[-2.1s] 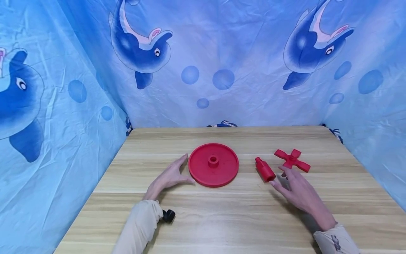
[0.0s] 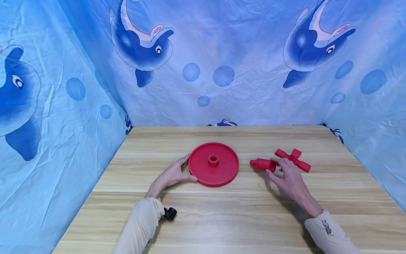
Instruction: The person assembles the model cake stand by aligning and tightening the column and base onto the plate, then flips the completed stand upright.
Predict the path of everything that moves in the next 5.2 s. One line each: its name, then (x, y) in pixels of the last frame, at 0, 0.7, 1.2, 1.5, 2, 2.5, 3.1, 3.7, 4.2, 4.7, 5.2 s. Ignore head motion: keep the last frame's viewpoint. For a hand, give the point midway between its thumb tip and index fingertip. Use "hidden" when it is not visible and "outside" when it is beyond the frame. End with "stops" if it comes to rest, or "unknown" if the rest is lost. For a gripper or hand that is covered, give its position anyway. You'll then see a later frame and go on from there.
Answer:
red cylindrical column: (264, 165) (246, 158) (231, 152) (225, 152) (219, 152) (215, 153) stops
right hand: (267, 168) (246, 159) (228, 153) (222, 152) (217, 151) (211, 149) stops

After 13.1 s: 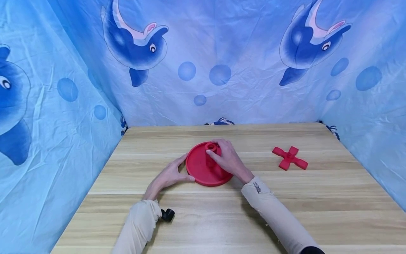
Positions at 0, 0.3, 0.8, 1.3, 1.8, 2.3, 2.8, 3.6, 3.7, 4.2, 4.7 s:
right hand: (206, 148) (206, 148) (206, 148) (222, 147) (266, 151) (294, 158) (303, 164) (303, 167) (303, 167) (303, 165) (302, 162)

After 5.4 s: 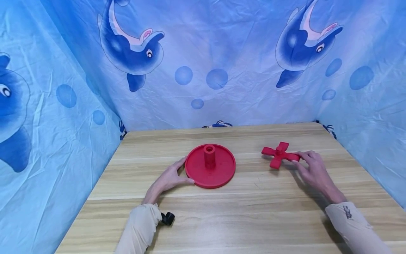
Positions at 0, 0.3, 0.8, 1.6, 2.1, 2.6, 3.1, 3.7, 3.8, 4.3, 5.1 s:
red cross-shaped base: (280, 155) (272, 154) (255, 154) (237, 159) (228, 161) (217, 157) (209, 150) stops
right hand: (292, 160) (285, 160) (269, 158) (249, 161) (241, 161) (230, 157) (222, 155) (219, 151) (219, 151) (218, 154) (217, 155)

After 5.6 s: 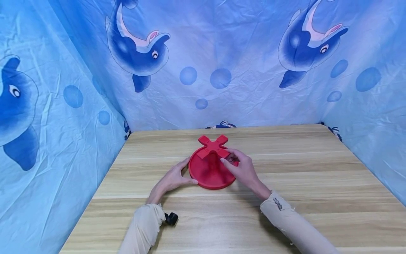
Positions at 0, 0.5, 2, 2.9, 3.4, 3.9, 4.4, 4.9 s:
right hand: (219, 156) (218, 158) (222, 156) (218, 162) (227, 150) (224, 146) (226, 151) (224, 157)

